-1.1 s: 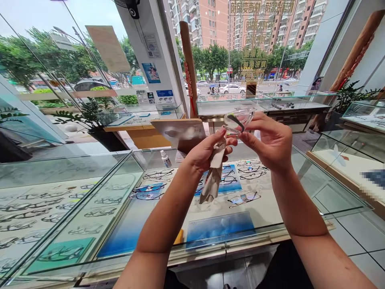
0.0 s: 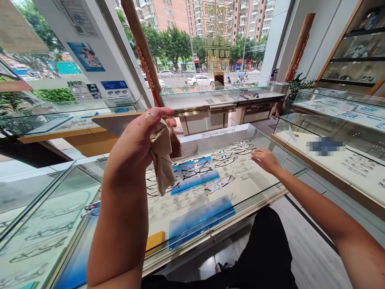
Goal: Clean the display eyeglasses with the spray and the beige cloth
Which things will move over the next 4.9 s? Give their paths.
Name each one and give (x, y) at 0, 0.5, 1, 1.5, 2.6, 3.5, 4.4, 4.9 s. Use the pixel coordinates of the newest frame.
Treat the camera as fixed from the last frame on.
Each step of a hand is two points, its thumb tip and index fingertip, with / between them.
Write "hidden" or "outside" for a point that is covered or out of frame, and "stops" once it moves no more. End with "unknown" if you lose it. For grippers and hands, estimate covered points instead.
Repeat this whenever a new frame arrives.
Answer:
black half-rim eyeglasses: hidden hidden (241, 149) (239, 134) (177, 121) (176, 118) (176, 127) (183, 112)
beige cloth: (162, 157) (162, 151) hidden (117, 154) (132, 143) (148, 136) (134, 113) (155, 118)
left hand: (168, 109)/(173, 113) (168, 107)/(172, 113) (181, 129)/(172, 135) (170, 129)/(168, 137) (179, 124)/(176, 129) (178, 120)/(171, 123) (142, 113)/(145, 105) (173, 127)/(180, 122)
right hand: (253, 158)/(251, 161) (253, 152)/(251, 153) (244, 152)/(246, 150) (245, 133)/(243, 134) (186, 126)/(173, 124) (178, 118)/(183, 119) (174, 131)/(183, 132) (183, 113)/(192, 116)

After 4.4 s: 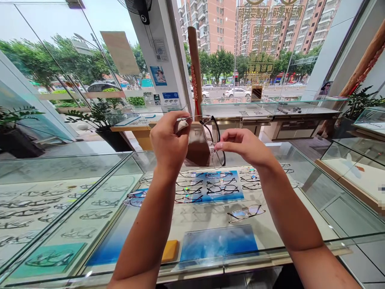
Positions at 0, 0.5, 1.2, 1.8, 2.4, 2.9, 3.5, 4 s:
black half-rim eyeglasses: (214, 141) (226, 128) (243, 114) (264, 106) (272, 103) (269, 104) (266, 111) (258, 114)
beige cloth: (182, 128) (204, 142) (215, 147) (222, 180) (240, 183) (231, 184) (219, 186) (219, 186)
small white spray bottle: (165, 161) (165, 161) (165, 161) (165, 161) (165, 161) (165, 161) (153, 151) (143, 141)
left hand: (187, 124)/(190, 117) (211, 141)/(219, 136) (228, 144)/(231, 137) (227, 160)/(232, 154) (242, 185)/(240, 187) (235, 192)/(230, 194) (169, 155)/(159, 152) (154, 137)/(151, 137)
right hand: (213, 147)/(220, 148) (225, 130)/(232, 132) (244, 115)/(246, 118) (263, 105)/(262, 108) (266, 99)/(270, 106) (265, 101)/(268, 107) (266, 109)/(268, 114) (260, 111)/(262, 120)

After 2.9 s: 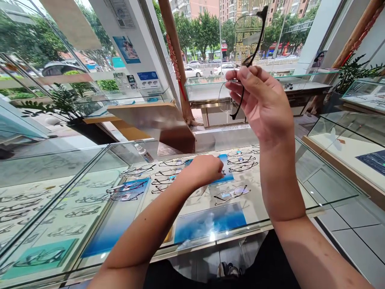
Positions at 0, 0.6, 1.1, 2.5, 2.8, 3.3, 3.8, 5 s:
black half-rim eyeglasses: (244, 67) (239, 77) (229, 82) (196, 106) (205, 100) (216, 92) stops
beige cloth: (214, 169) (201, 172) (201, 172) (201, 172) (201, 172) (201, 172) (201, 172) (205, 172)
small white spray bottle: (143, 153) (125, 141) (108, 130) (180, 125) (105, 99) hidden hidden (133, 152)
left hand: (221, 176)/(216, 178) (149, 144)/(136, 141) (122, 125)/(120, 125) (197, 123)/(184, 142) (125, 96)/(145, 114) unknown
right hand: (237, 61)/(245, 73) (237, 73)/(243, 82) (227, 75)/(236, 91) (185, 100)/(200, 111) (195, 95)/(207, 105) (208, 86)/(217, 98) (204, 86)/(217, 98) (201, 90)/(214, 99)

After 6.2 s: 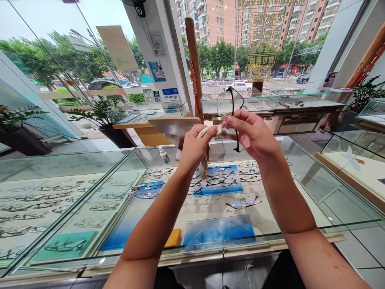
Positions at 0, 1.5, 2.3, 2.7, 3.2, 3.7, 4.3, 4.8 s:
black half-rim eyeglasses: (230, 119) (228, 122) (223, 128) (220, 131) (227, 117) stops
beige cloth: (205, 154) (206, 146) (196, 149) (196, 147) (201, 144) hidden (211, 155) (205, 155)
left hand: (219, 126)/(214, 134) (210, 123)/(205, 131) (207, 119)/(200, 129) (198, 114)/(191, 128) (213, 121)/(204, 132) (220, 126)/(206, 135) (226, 131)/(215, 128) (231, 140)/(226, 143)
right hand: (227, 117)/(231, 123) (224, 118)/(228, 125) (220, 127)/(226, 133) (216, 133)/(223, 137) (220, 114)/(223, 121) (219, 114)/(224, 121) (218, 116)/(224, 123) (223, 114)/(226, 121)

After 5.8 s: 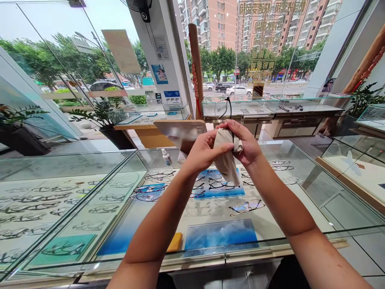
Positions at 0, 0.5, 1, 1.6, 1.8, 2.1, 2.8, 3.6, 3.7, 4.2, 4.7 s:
black half-rim eyeglasses: (227, 123) (229, 122) (222, 138) (223, 137) (222, 141) (227, 139) (229, 135) (234, 138) (234, 138) (221, 122) (212, 111)
beige cloth: (226, 156) (225, 160) (213, 148) (216, 154) (216, 158) (220, 149) (208, 145) (201, 141) (201, 140) (189, 137) (175, 134)
left hand: (235, 147)/(230, 142) (225, 131)/(226, 143) (207, 117)/(212, 131) (225, 135)/(218, 133) (214, 124)/(215, 132) (220, 138)/(220, 133) (187, 112)/(195, 116) (229, 149)/(214, 115) (230, 149)/(215, 117) unknown
right hand: (228, 119)/(224, 126) (228, 121)/(226, 128) (218, 139)/(220, 144) (220, 138)/(220, 144) (219, 143)/(219, 150) (223, 138)/(225, 144) (229, 133)/(231, 142) (233, 134)/(238, 146) (234, 135)/(238, 148) (258, 112)/(249, 107) (233, 125)/(242, 105)

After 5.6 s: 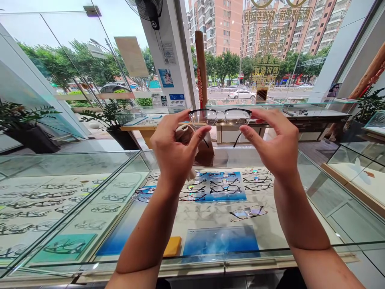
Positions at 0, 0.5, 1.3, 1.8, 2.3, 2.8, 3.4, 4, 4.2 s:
left hand: (209, 130)/(193, 113) (212, 129)/(195, 113) (212, 130)/(198, 111) (209, 128)/(193, 110) (209, 128)/(197, 112) (209, 126)/(187, 105) (212, 130)/(187, 107) (213, 129)/(190, 104) (215, 129)/(192, 105)
right hand: (241, 127)/(245, 113) (239, 130)/(243, 117) (241, 130)/(246, 116) (241, 128)/(247, 112) (242, 125)/(250, 109) (239, 128)/(245, 106) (257, 115)/(250, 108) (258, 115)/(253, 113) (259, 115)/(253, 115)

